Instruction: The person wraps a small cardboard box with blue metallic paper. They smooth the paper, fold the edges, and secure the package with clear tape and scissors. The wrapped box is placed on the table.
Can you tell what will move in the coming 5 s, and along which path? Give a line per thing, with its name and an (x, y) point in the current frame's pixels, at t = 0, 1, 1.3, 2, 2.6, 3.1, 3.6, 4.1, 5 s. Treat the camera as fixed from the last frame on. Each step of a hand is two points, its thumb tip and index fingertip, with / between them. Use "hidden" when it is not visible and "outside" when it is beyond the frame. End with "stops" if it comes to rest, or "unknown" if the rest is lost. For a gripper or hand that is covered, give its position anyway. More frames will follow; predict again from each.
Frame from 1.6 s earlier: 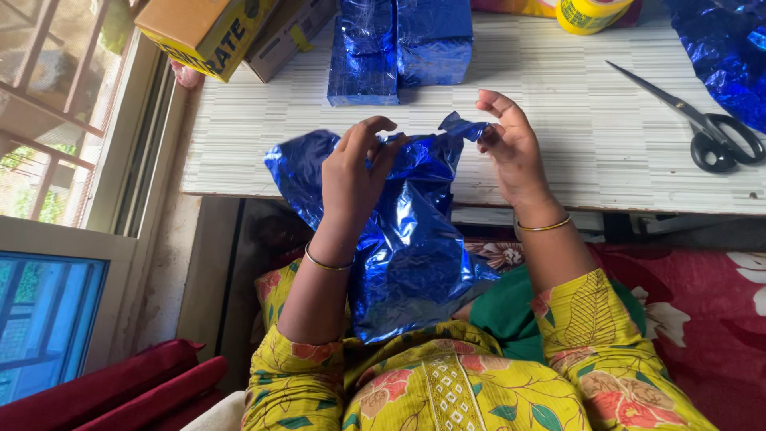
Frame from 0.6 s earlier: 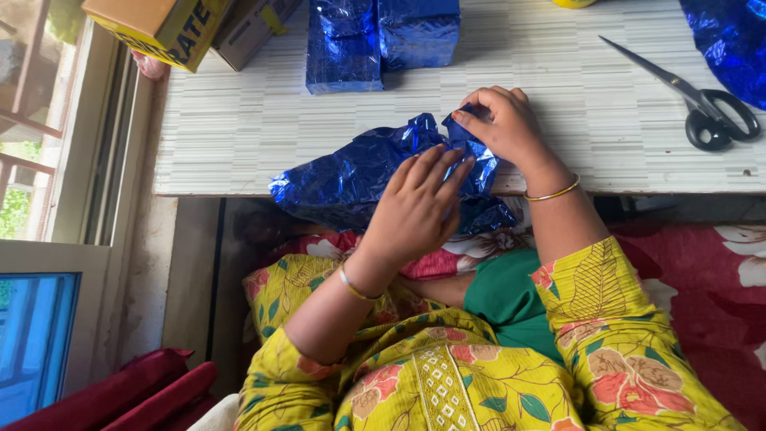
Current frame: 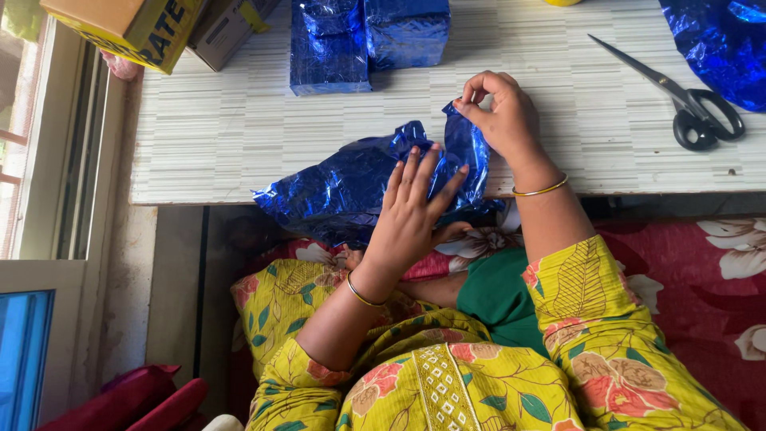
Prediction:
blue metallic wrapping paper sheet: (377, 182) (392, 188) (380, 198) (422, 235) (416, 227) (434, 224) (417, 215) (412, 225) (421, 202)
left hand: (468, 228)/(462, 166) (402, 201)/(377, 152) (309, 214)/(247, 193) (400, 192)/(374, 151) (393, 189)/(369, 152) (471, 204)/(497, 164) (437, 220)/(466, 199) (517, 211)/(525, 189) (489, 171)/(489, 144)
right hand: (454, 104)/(467, 98) (491, 232)/(483, 219) (467, 217)/(476, 197) (520, 237)/(519, 216) (506, 230)/(519, 222) (512, 233)/(525, 225) (496, 230)/(517, 223) (486, 233)/(506, 226) (513, 219)/(522, 222)

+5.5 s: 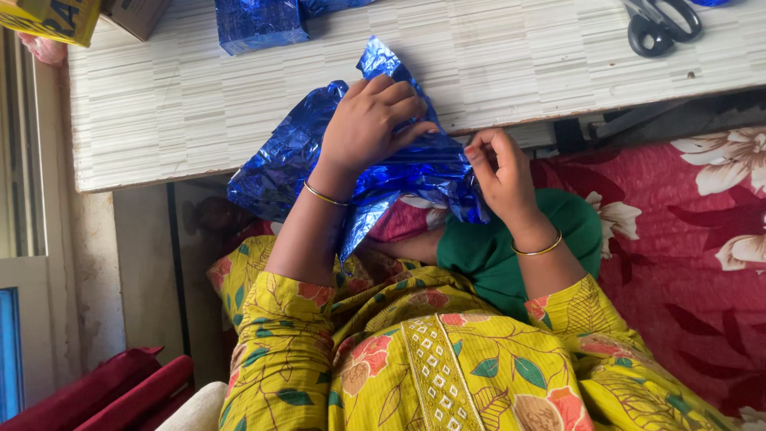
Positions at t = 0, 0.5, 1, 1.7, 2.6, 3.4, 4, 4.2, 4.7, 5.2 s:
blue metallic wrapping paper sheet: (359, 162) (352, 174) (353, 166) (357, 171) (373, 183) (369, 183) (256, 191) (258, 186) (297, 169) (300, 163)
left hand: (434, 129)/(419, 114) (429, 142)/(419, 86) (429, 158)/(424, 96) (430, 165)/(422, 99) (428, 188)/(418, 93) (429, 191)/(410, 94) (297, 117)/(208, 95) (299, 119)/(218, 97) (294, 113)/(220, 91) (290, 117)/(217, 87)
right hand: (480, 145)/(477, 148) (460, 193)/(475, 169) (471, 186)/(477, 167) (475, 177)/(482, 170) (557, 195)/(553, 183) (538, 156)/(514, 155) (332, 209)/(363, 189) (325, 227)/(379, 222) (428, 180)/(440, 178) (323, 121)/(313, 82)

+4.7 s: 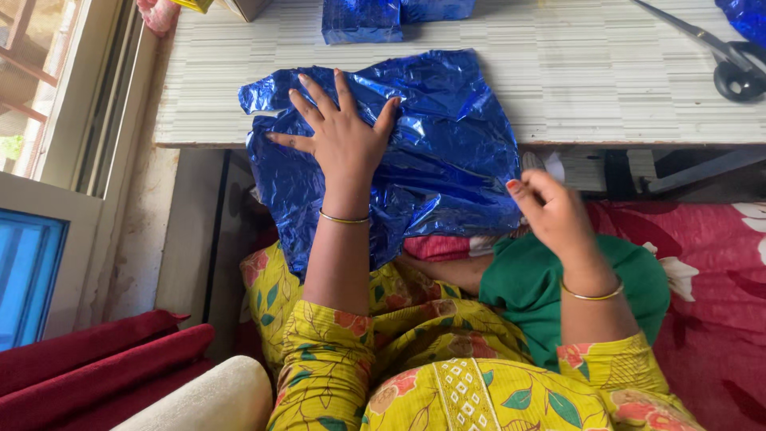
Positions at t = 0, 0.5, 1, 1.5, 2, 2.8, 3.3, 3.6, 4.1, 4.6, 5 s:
blue metallic wrapping paper sheet: (383, 156) (388, 150) (380, 151) (349, 151) (345, 138) (365, 143) (372, 151) (387, 150) (393, 157) (384, 147) (382, 148)
left hand: (395, 102)/(333, 73) (393, 105)/(334, 67) (289, 125)/(252, 88) (454, 204)/(495, 182) (411, 211)/(445, 194) (399, 241)/(429, 213) (392, 243)/(411, 209) (308, 241)/(319, 199) (335, 285)/(287, 218) (282, 228)/(261, 212) (289, 228)/(262, 206)
right hand: (509, 187)/(518, 191) (424, 113)/(419, 79) (430, 138)/(444, 61) (414, 90)/(434, 63) (424, 76)/(424, 43) (526, 64)/(540, 45) (480, 208)/(464, 202) (499, 206)/(490, 202) (523, 199)/(519, 194) (501, 203)/(521, 179) (477, 206)/(475, 196)

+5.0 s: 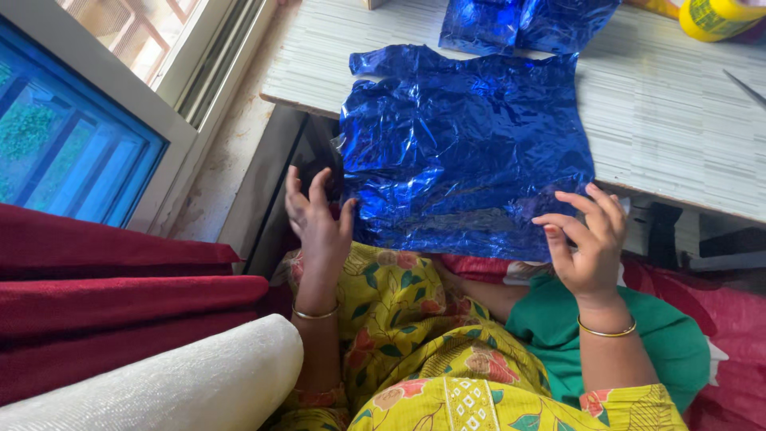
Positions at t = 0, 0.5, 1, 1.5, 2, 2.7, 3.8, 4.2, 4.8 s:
blue metallic wrapping paper sheet: (464, 150) (464, 148) (453, 149) (440, 136) (427, 124) (428, 137) (479, 121) (505, 138) (433, 155)
brown Airtel cardboard box: (375, 4) (375, 4) (375, 4) (375, 4) (375, 4) outside (263, 16) outside (502, 121)
left hand: (348, 201)/(332, 173) (468, 182)/(429, 120) (451, 176)/(417, 119) (433, 150)/(410, 115) (433, 146)/(407, 111) (433, 146)/(409, 108) (436, 149)/(412, 110) (422, 158)/(412, 128) (427, 149)/(413, 115)
right hand: (543, 228)/(540, 219) (531, 224)/(521, 208) (498, 160)/(496, 128) (331, 1)/outside unknown

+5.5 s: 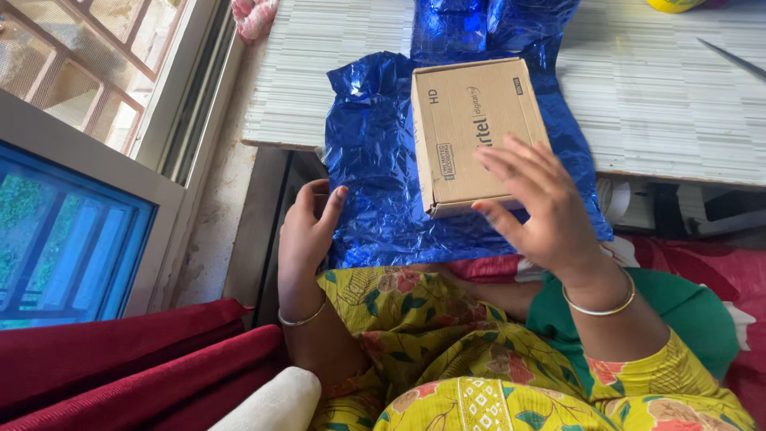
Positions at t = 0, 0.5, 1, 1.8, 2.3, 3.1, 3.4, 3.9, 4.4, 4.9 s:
blue metallic wrapping paper sheet: (401, 168) (409, 178) (436, 169) (463, 182) (469, 182) (478, 176) (503, 161) (500, 209) (504, 144) (492, 177)
brown Airtel cardboard box: (479, 134) (470, 127) (479, 118) (488, 127) (491, 118) (473, 110) (484, 104) (487, 133) (487, 88) (486, 97)
left hand: (342, 191)/(328, 186) (399, 162)/(392, 160) (390, 140)/(449, 148) (473, 200)/(471, 164) (454, 203)/(448, 156) (363, 122)/(372, 105) (380, 159)/(391, 136) (387, 176)/(394, 156) (407, 151)/(397, 101) (505, 116)/(484, 61)
right hand: (472, 210)/(472, 163) (471, 191)/(458, 155) (474, 188)/(467, 153) (498, 219)/(508, 183) (488, 207)/(493, 196) (542, 173)/(538, 172) (588, 141)/(574, 141) (556, 181)/(578, 123) (593, 128)/(576, 105) (552, 128)/(551, 89)

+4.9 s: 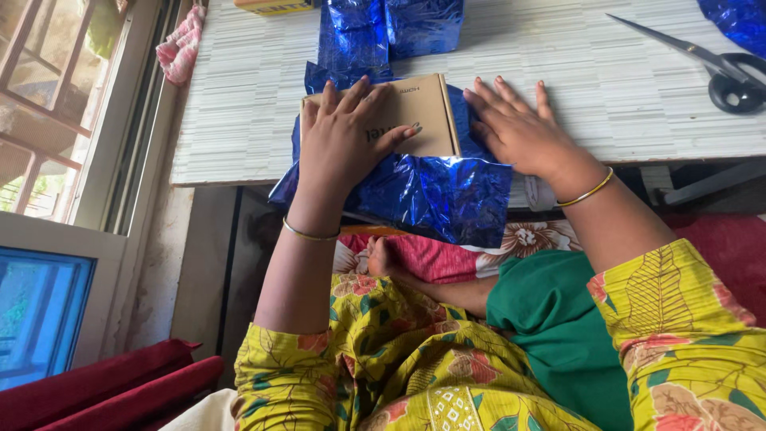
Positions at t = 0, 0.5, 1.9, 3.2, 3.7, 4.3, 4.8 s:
blue metallic wrapping paper sheet: (425, 192) (416, 218) (426, 187) (410, 182) (409, 182) (417, 186) (406, 176)
brown Airtel cardboard box: (389, 120) (394, 155) (411, 137) (405, 130) stops
left hand: (415, 135)/(386, 83) (421, 161)/(402, 109) (367, 184)/(347, 155) (283, 174)/(311, 179) (301, 166)/(310, 173) (323, 178)/(330, 179) (313, 154)/(305, 148)
right hand: (479, 132)/(471, 94) (479, 121)/(483, 105) (490, 159)/(499, 146) (475, 152)/(493, 143) (477, 154)/(495, 143) (477, 151)/(495, 142) (477, 151)/(489, 143)

